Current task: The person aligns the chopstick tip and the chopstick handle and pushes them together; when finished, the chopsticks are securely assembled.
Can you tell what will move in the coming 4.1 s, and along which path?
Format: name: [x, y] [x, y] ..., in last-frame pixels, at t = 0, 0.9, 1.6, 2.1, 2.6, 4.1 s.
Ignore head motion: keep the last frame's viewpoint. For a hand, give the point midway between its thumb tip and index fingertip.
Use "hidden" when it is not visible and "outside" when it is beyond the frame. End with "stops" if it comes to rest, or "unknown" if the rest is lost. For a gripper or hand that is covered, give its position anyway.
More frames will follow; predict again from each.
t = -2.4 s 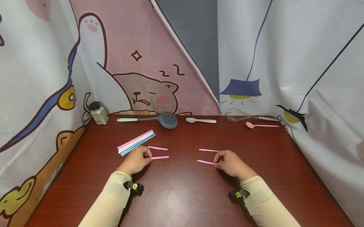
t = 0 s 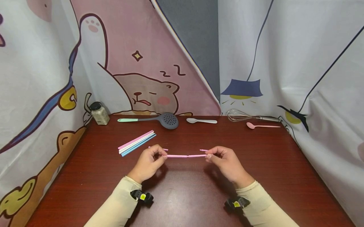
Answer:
pink chopstick handle: [176, 156] [176, 154] [175, 154] [155, 142] [142, 140] [128, 143]
pink chopstick tip: [198, 156] [199, 154] [196, 155] [175, 139] [159, 135] [144, 134]
left hand: [171, 157] [170, 154] [168, 154] [147, 144] [136, 142] [122, 143]
right hand: [211, 156] [212, 155] [209, 156] [216, 151] [220, 149] [219, 152]

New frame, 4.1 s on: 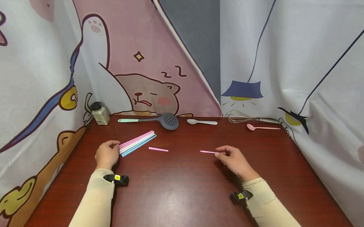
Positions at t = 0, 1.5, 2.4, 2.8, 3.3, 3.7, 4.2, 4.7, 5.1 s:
pink chopstick handle: [159, 149] [161, 155] [173, 156] [178, 160] [179, 161] [180, 161] [181, 161] [178, 157] [177, 156]
pink chopstick tip: [208, 152] [213, 169] [203, 160] [199, 160] [199, 160] [199, 160] [199, 160] [198, 157] [198, 157]
left hand: [122, 143] [156, 159] [166, 159] [169, 161] [170, 162] [171, 162] [172, 162] [169, 157] [169, 157]
right hand: [220, 153] [221, 168] [213, 163] [208, 162] [209, 161] [209, 161] [209, 161] [211, 158] [212, 158]

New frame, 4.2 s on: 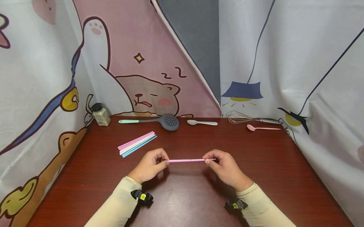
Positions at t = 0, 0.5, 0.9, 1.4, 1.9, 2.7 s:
pink chopstick handle: [179, 161] [176, 156] [175, 156] [176, 158] [173, 156] [133, 137]
pink chopstick tip: [198, 160] [197, 157] [198, 157] [197, 158] [195, 157] [150, 131]
left hand: [172, 162] [169, 158] [169, 157] [170, 159] [165, 155] [126, 141]

